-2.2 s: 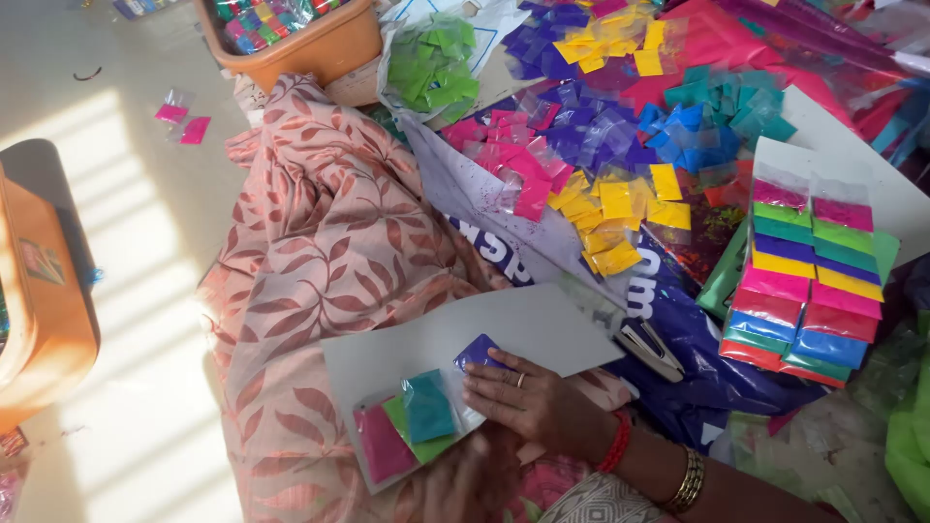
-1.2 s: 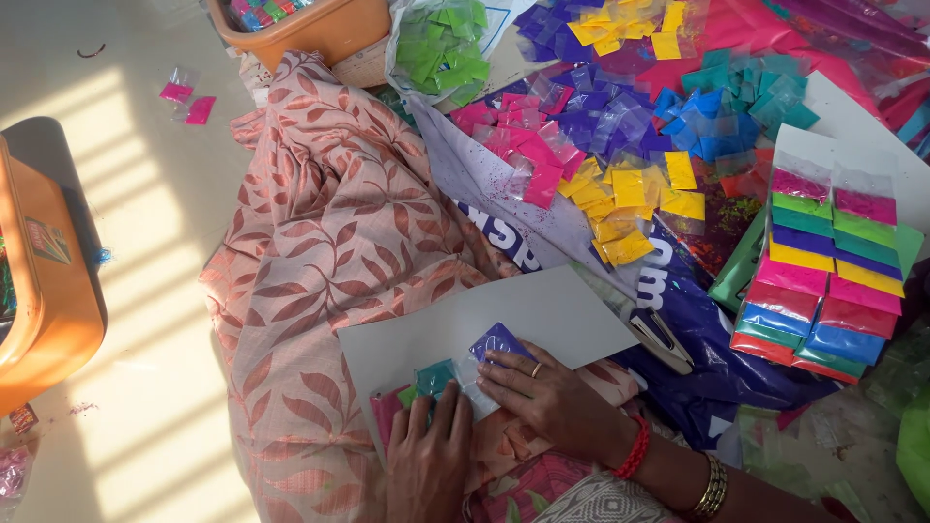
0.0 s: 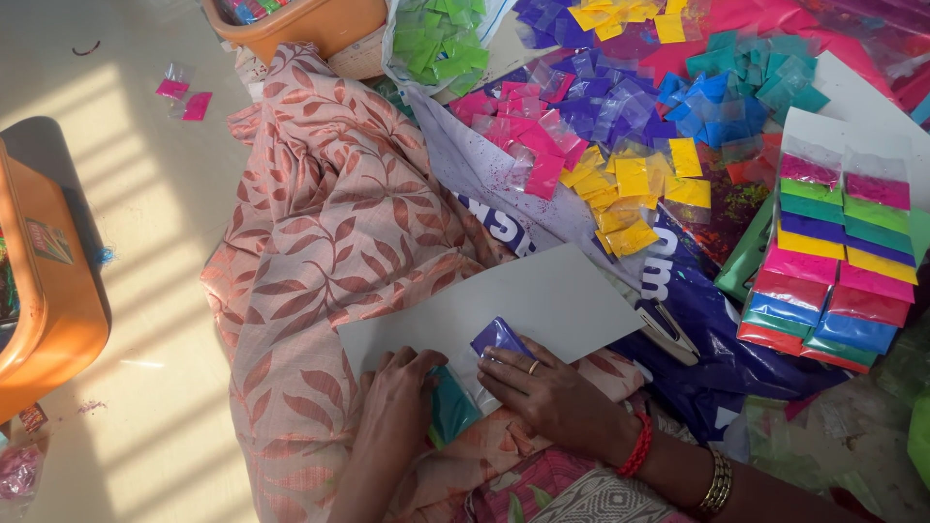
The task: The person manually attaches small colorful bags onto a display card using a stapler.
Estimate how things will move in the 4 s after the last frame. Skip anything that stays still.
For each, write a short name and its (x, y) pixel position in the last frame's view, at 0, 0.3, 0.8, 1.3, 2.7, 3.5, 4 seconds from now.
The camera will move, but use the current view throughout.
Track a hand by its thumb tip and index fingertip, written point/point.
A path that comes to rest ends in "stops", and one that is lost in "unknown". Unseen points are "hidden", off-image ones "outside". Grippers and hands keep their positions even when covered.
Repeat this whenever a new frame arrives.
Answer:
white display card: (487, 323) (490, 321) (490, 317) (490, 322) (483, 322) (464, 333) (469, 332)
metal stapler: (667, 331) (667, 331) (667, 331) (667, 331) (667, 331) (649, 330) (642, 330)
teal powder bag: (452, 404) (451, 404) (450, 404) (455, 409) (430, 390) (418, 372) (420, 373)
left hand: (430, 382)/(444, 363) (424, 380)/(442, 362) (425, 381)/(448, 362) (429, 390)/(451, 362) (508, 446)/(469, 390) (465, 422)/(458, 377) (468, 422)/(461, 378)
right hand: (513, 413)/(482, 375) (511, 416)/(485, 372) (512, 407)/(489, 381) (515, 413)/(493, 388) (511, 412)/(484, 385) (590, 352)/(585, 317) (636, 346)/(662, 308)

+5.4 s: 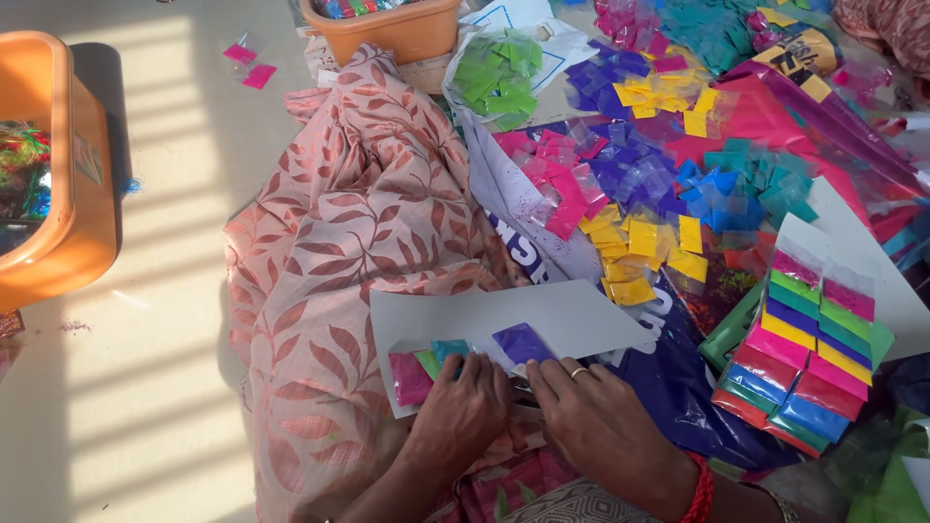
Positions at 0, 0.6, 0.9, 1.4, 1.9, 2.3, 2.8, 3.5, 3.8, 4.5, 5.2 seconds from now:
white display card: (497, 331) (503, 328) (504, 327) (505, 325) (509, 323) (503, 326) (506, 313) (567, 254) (593, 265) (596, 284) (526, 356)
metal stapler: (525, 389) hidden hidden hidden hidden hidden (539, 366) (649, 386) (653, 386) (665, 387) (665, 387)
purple powder bag: (522, 344) (518, 341) (520, 340) (524, 341) (528, 340) (527, 339) (534, 327) hidden hidden hidden (535, 363)
teal powder bag: (449, 350) (449, 352) (453, 351) (455, 352) (461, 353) (464, 352) (458, 340) hidden hidden hidden (471, 379)
green powder bag: (427, 362) (426, 365) (429, 363) (430, 363) (436, 363) (441, 363) (437, 350) hidden hidden hidden (450, 382)
pink powder bag: (408, 378) (408, 380) (410, 378) (412, 376) (418, 376) (422, 378) (419, 365) hidden hidden hidden (430, 402)
left hand: (490, 392)/(485, 364) (492, 395)/(490, 365) (495, 399)/(490, 377) (500, 408)/(490, 392) (509, 407)/(497, 392) (515, 409)/(501, 391) (497, 381)/(501, 362) (473, 279)/(469, 276) (492, 281)/(491, 269) (493, 305)/(501, 278) (509, 434)/(507, 413)
right hand: (555, 416)/(538, 362) (531, 398)/(527, 375) (529, 397)/(532, 387) (527, 393)/(535, 385) (533, 386)/(547, 386) (539, 385)/(551, 378) (556, 384)/(556, 334) (650, 402)/(669, 380) (644, 349)/(662, 315) (522, 309)/(533, 277) (533, 394)/(536, 377)

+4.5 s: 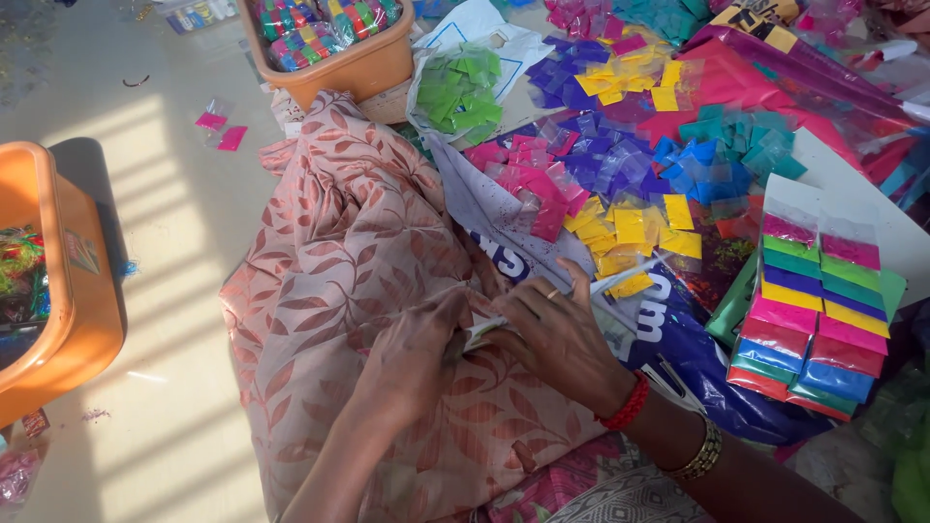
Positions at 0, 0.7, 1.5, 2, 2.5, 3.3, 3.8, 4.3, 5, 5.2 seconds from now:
white display card: (559, 301) (507, 383) (502, 387) (527, 351) (500, 398) (508, 392) (511, 394) stops
purple powder bag: hidden (519, 386) (510, 409) (530, 371) (471, 408) (474, 408) (482, 414) stops
teal powder bag: hidden (453, 415) (434, 418) (451, 347) (423, 356) (420, 365) (461, 393) (466, 401) stops
green powder bag: hidden (422, 431) (404, 432) (429, 352) (413, 336) (405, 356) (405, 356) (428, 369) (438, 386) (438, 386)
pink powder bag: hidden (401, 456) (382, 453) (407, 377) (388, 335) (388, 340) (388, 340) (388, 340) (404, 337) (404, 338)
left hand: (456, 341)/(459, 312) (500, 469)/(494, 448) (486, 469)/(478, 443) (465, 391)/(471, 376) (408, 400)/(422, 383) (436, 407)/(389, 376) (430, 436)/(439, 406) (420, 392)/(410, 374) (380, 355)/(376, 335) (384, 361)/(379, 347)
right hand: (491, 338)/(495, 304) (520, 422)/(521, 403) (554, 437)/(538, 399) (567, 417)/(559, 372) (490, 465)/(495, 438) (497, 481)/(492, 448) (501, 483)/(492, 452) (505, 484)/(495, 458) (507, 479)/(490, 445) (508, 479)/(491, 447)

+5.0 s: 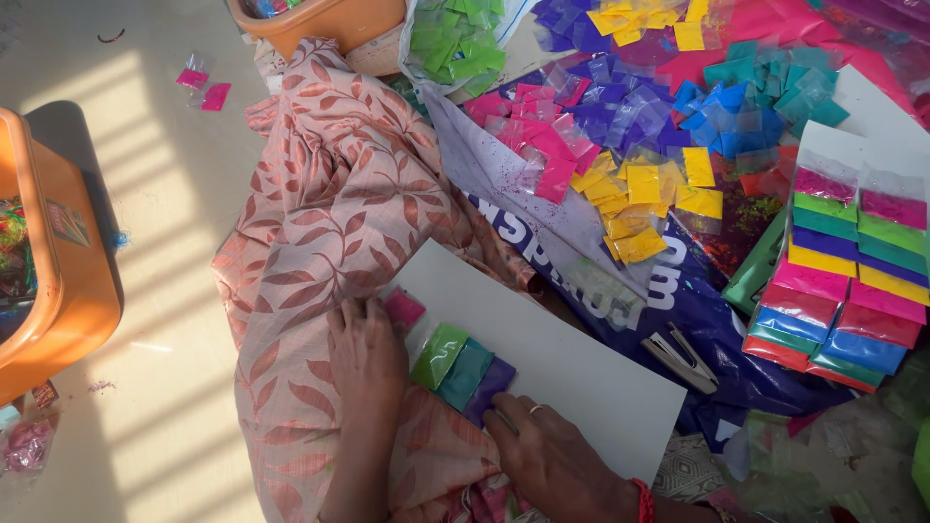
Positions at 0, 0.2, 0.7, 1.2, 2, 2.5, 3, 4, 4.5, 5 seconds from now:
white display card: (523, 369) (523, 368) (526, 370) (524, 370) (518, 362) (520, 360) (518, 359) (491, 354) (508, 355) (519, 364)
teal powder bag: (468, 375) (468, 375) (468, 375) (468, 375) (470, 368) (469, 369) (471, 357) (464, 360) (474, 356) (474, 355)
green powder bag: (439, 356) (439, 356) (439, 356) (456, 350) (455, 344) (450, 350) (449, 346) (442, 351) (453, 347) (452, 347)
pink powder bag: (403, 308) (403, 308) (410, 316) (428, 332) (423, 336) (425, 334) (421, 336) (415, 339) (426, 332) (423, 333)
left hand: (378, 327)/(374, 306) (384, 332)/(378, 317) (402, 333)/(386, 321) (448, 372)/(439, 352) (442, 398)/(444, 356) (439, 378)/(429, 360) (480, 403)/(468, 380) (477, 406)/(483, 400) (490, 405)/(472, 374) (494, 407)/(474, 372)
right hand: (512, 452)/(495, 417) (513, 452)/(495, 419) (510, 456)/(499, 424) (508, 451)/(498, 425) (516, 461)/(498, 421) (523, 469)/(506, 438) (520, 471)/(504, 433) (713, 312)/(720, 290) (745, 286)/(773, 254) (651, 261)/(644, 250)

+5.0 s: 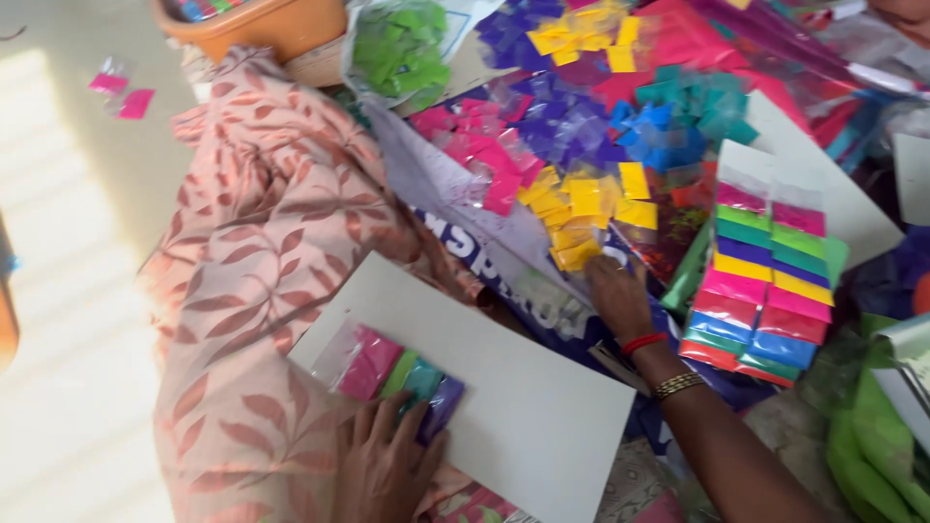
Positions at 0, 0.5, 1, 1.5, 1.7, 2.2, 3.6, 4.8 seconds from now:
white display card: (468, 389) (467, 391) (445, 390) (453, 392) (449, 392) (461, 394) (460, 390) (461, 386)
purple powder bag: (442, 405) (440, 406) (437, 400) (437, 398) (433, 397) (437, 400) (403, 375) (408, 371)
teal powder bag: (421, 382) (421, 380) (416, 380) (416, 381) (412, 380) (415, 382) hidden (403, 361)
yellow powder bag: (577, 254) (536, 360) (488, 451) (479, 438) (475, 435) (487, 428) (475, 463) (423, 427)
yellow powder bag: hidden (554, 354) (507, 438) (515, 443) (514, 419) hidden (658, 238) (658, 238)
left hand: (442, 436)/(421, 401) (437, 438)/(417, 404) (429, 440)/(412, 411) (428, 439)/(414, 409) (428, 447)/(434, 396) (434, 464)/(439, 410) (381, 397)/(384, 380) (385, 408)/(395, 385)
right hand: (596, 277)/(589, 267) (581, 336)/(557, 327) (481, 420)/(463, 385) (497, 482)/(483, 411) (509, 459)/(495, 413) (599, 324)/(596, 283) (468, 436)/(462, 416) (452, 437)/(422, 413)

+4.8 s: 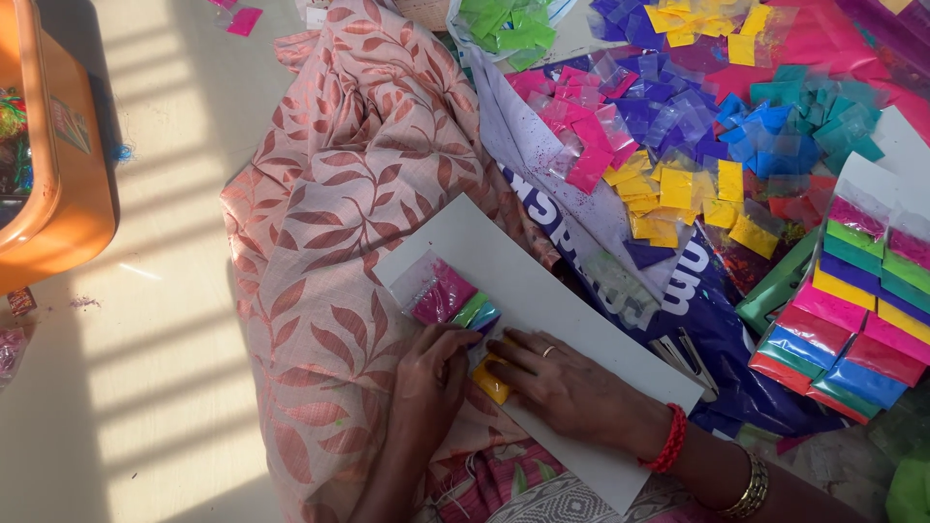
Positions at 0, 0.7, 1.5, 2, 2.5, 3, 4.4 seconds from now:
purple powder bag: (484, 323) (481, 324) (502, 335) (497, 330) (493, 331) (500, 331) (508, 326)
yellow powder bag: (491, 379) (494, 373) (515, 351) (500, 374) (504, 354) (518, 351) (506, 363)
left hand: (459, 354)/(472, 334) (455, 353)/(469, 332) (469, 381)/(491, 354) (463, 365)/(486, 343) (466, 376)/(483, 357) (468, 381)/(476, 365) (472, 367)/(482, 345)
right hand: (520, 394)/(491, 366) (513, 395)/(491, 366) (506, 423)/(496, 368) (519, 426)/(499, 378) (519, 405)/(519, 391) (521, 409)/(513, 371) (535, 384)/(514, 365)

